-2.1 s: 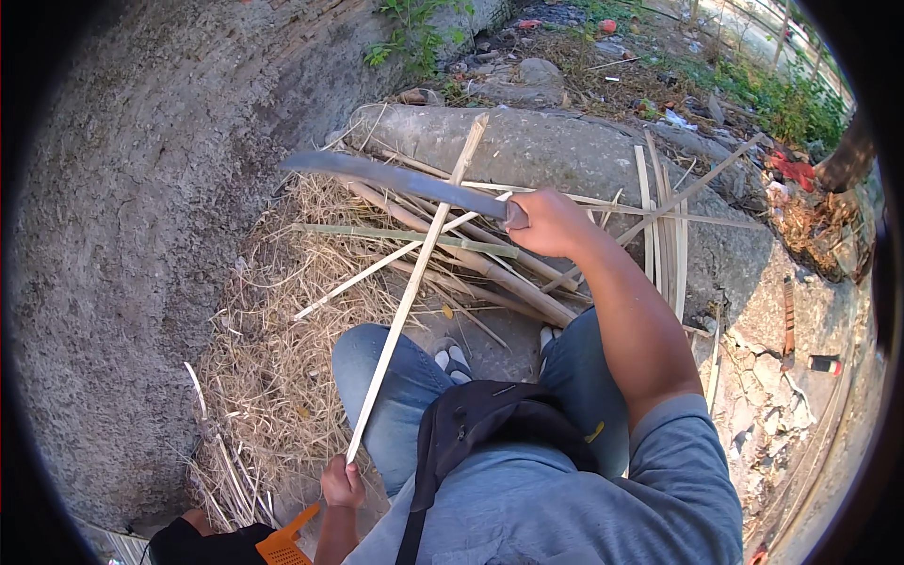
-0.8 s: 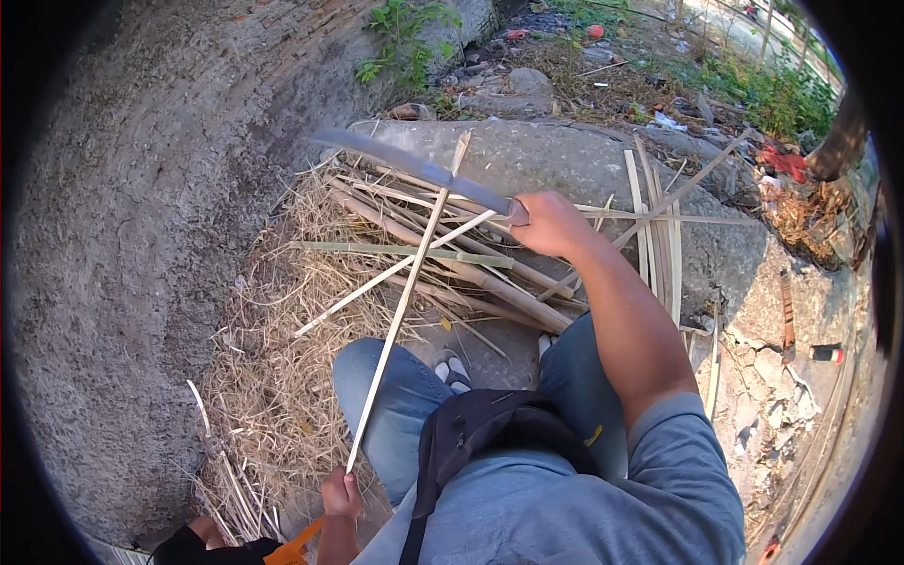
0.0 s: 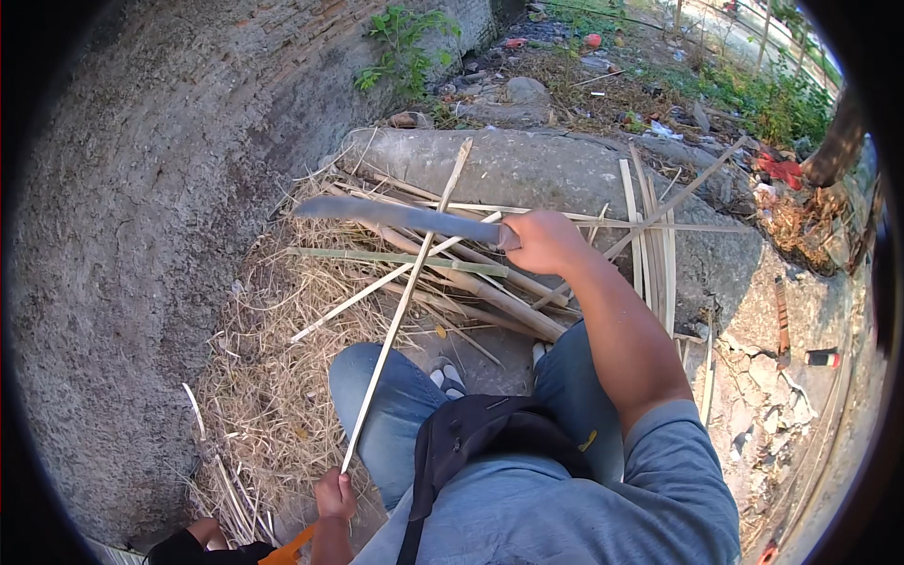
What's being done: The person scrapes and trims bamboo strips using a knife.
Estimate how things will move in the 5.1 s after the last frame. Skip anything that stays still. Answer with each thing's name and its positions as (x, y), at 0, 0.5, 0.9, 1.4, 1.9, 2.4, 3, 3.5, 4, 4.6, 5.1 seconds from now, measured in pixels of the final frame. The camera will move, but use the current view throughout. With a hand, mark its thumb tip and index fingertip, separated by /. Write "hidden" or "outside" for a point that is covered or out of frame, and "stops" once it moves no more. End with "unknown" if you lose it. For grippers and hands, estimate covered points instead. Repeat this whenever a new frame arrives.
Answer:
machete with wooden handle: (417, 219) (451, 157) (411, 246) (514, 143) (526, 136) (532, 129) (404, 219) (368, 282) (373, 298) stops
short pale bamboo strip: (407, 294) (408, 304) (404, 301) (410, 300) (379, 257) (309, 160) (352, 196) stops
left hand: (347, 474)/(344, 486) (343, 473)/(341, 481) (345, 475)/(345, 485) (346, 476)/(342, 485) (304, 432)/(303, 443) (265, 214)/(246, 221) (449, 293)/(465, 282) (406, 292)/(428, 289) (375, 283)/(401, 287) (385, 287)/(410, 290) (388, 287)/(411, 289)
right hand: (514, 249)/(512, 238) (527, 221)/(530, 212) (509, 261)/(507, 252) (541, 217)/(549, 214) (542, 208)/(550, 207) (549, 208)/(560, 208) (470, 285)/(480, 214) (424, 333)/(400, 265) unknown

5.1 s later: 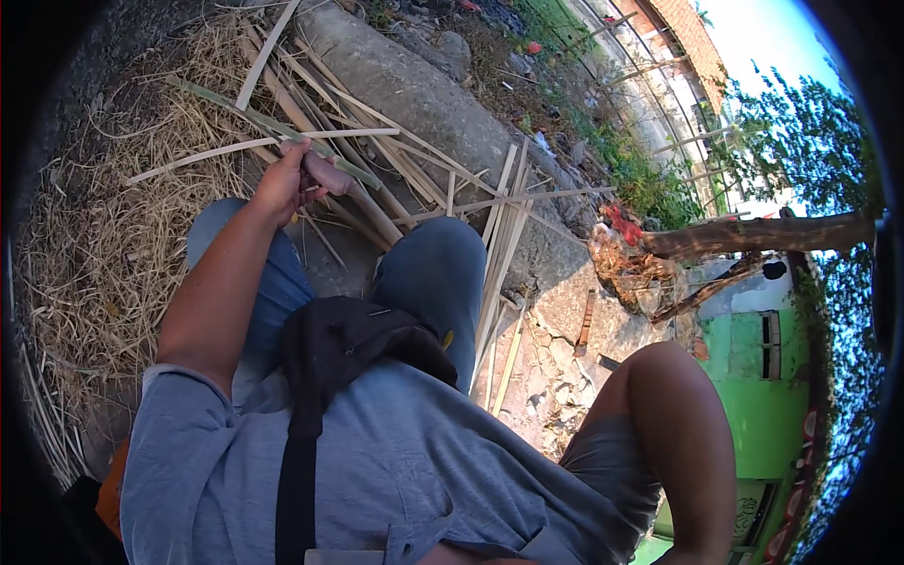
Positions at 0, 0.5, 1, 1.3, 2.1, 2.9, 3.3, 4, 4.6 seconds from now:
machete with wooden handle: (287, 141) (283, 144) (264, 149) (268, 152) (281, 134) (313, 125) (302, 125) (289, 133) (324, 129)
narrow pale bamboo strip: hidden hidden hidden hidden (494, 275) (502, 263) (515, 272) (508, 283) (508, 283)
left hand: (308, 141)/(322, 155) (306, 144)/(319, 158) (293, 147)/(306, 160) (287, 149)/(298, 163) (290, 141)/(296, 161) (326, 136)/(332, 155) (308, 143)/(313, 162) (293, 145)/(295, 165) (329, 143)/(329, 163)
right hand: outside outside outside (657, 321)/(652, 297) (442, 331)/(449, 336) (476, 341)/(476, 343) (502, 328)/(511, 322) (447, 337)/(454, 337) (477, 335)/(472, 336)

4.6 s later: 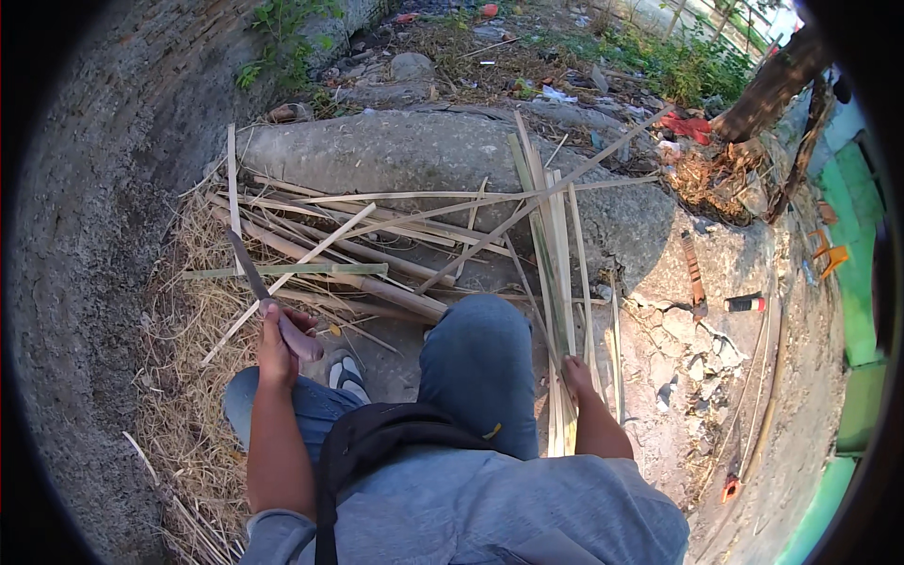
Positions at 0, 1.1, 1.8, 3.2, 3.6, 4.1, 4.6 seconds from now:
machete with wooden handle: (263, 294) (207, 325) (199, 306) (229, 228) (226, 183) (281, 103) (219, 247)
long green-backed bamboo strip: (557, 297) (734, 290) (194, 183) (169, 191) (222, 185) (158, 171) (174, 251)
left hand: (271, 305)/(291, 311) (227, 324)/(253, 322) (234, 300)/(254, 292) (261, 295)/(272, 289) (303, 307)/(318, 298) (215, 316)/(234, 315) (230, 453)/(252, 457)
right hand: (568, 359)/(567, 358) (799, 419)/(802, 412) (285, 275)/(302, 235) (262, 293)/(266, 278) (245, 269)/(245, 255) (311, 198)/(319, 195) (309, 294)/(326, 267)

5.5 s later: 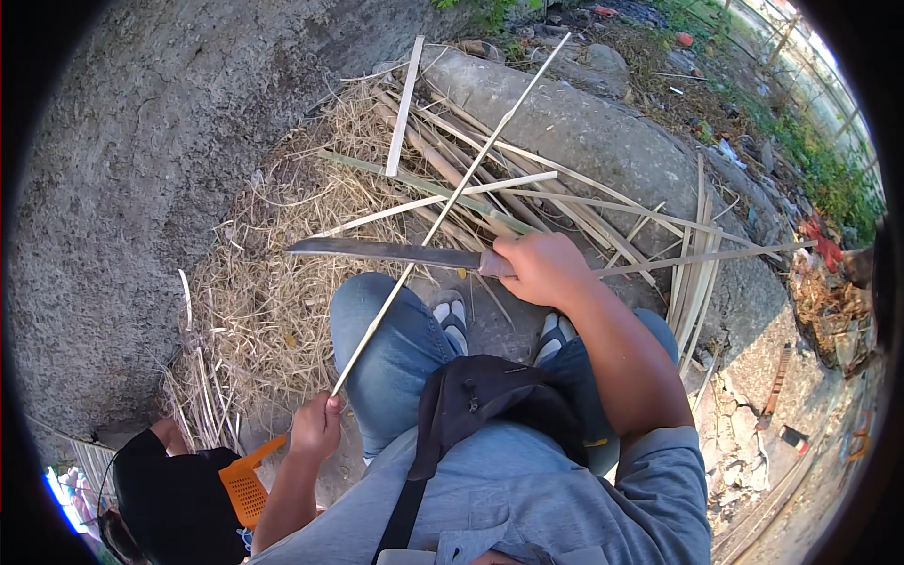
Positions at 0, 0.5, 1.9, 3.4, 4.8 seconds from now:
machete with wooden handle: (417, 254) (414, 246) (475, 150) (479, 170) (513, 142)
long green-backed bamboo strip: (448, 208) (453, 208) (459, 202) (457, 233) (472, 230)
left hand: (338, 399)/(337, 410) (339, 400)/(331, 407) (335, 390)/(329, 402) (315, 421)/(315, 434) (329, 425)/(320, 423)
right hand: (509, 276)/(518, 260) (512, 268)/(518, 255) (545, 213)/(552, 207) (555, 217)/(559, 212) (583, 203)/(585, 198)

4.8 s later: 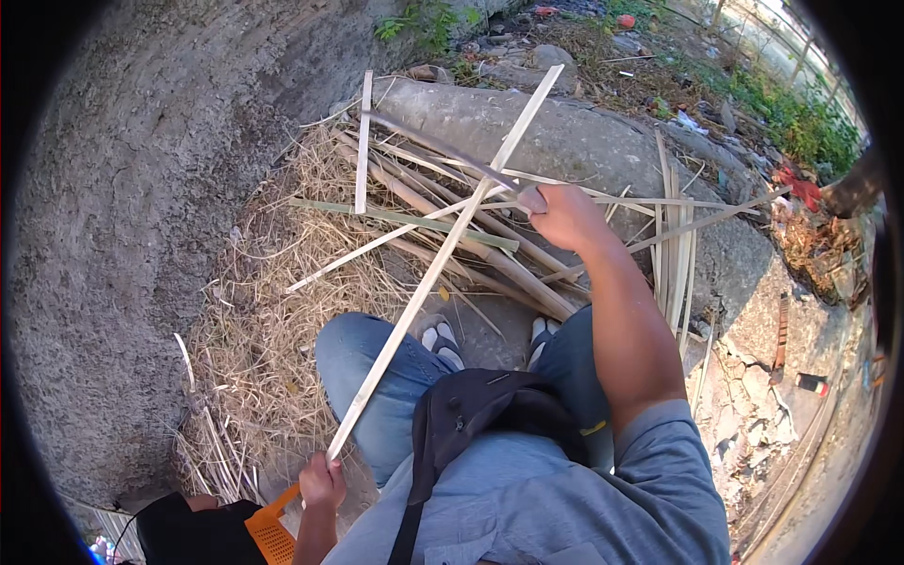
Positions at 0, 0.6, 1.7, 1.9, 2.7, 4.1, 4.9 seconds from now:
machete with wooden handle: (463, 160) (420, 211) (423, 180) (399, 275) (415, 205) (446, 147) (568, 89)
long green-backed bamboo strip: (445, 251) (439, 238) (429, 242) (434, 237) (435, 236) (433, 221) (449, 223)
right hand: (542, 205)/(544, 199) (519, 235)/(522, 227) (517, 224)/(522, 215) (496, 261)/(498, 252) (513, 231)/(517, 225) (536, 202)/(539, 196) (558, 170)/(564, 175)

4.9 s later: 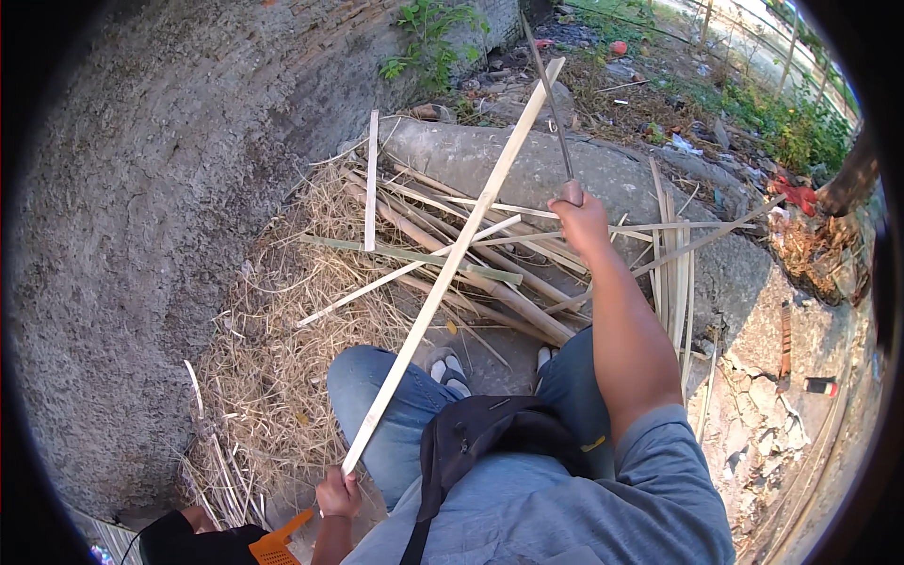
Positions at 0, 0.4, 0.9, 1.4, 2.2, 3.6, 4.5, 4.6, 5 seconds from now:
machete with wooden handle: (558, 127) (559, 146) (563, 155) (549, 147) (445, 218) (397, 315) (411, 246) (410, 247) (415, 232)
long green-backed bamboo strip: (452, 260) (460, 264) (460, 274) (452, 272) (425, 274) (431, 285) (420, 279) stops
left hand: (354, 474)/(344, 477) (354, 472)/(340, 472) (352, 475)/(343, 476) (364, 478)/(362, 490) (357, 476)/(358, 492) stops
right hand: (551, 204)/(558, 209) (521, 200)/(523, 209) (519, 204)/(520, 203) (536, 205)/(546, 211) (513, 256)/(522, 250) (488, 309)/(485, 301) (495, 280)/(499, 271) (494, 281)/(498, 273) (496, 269)/(503, 263)

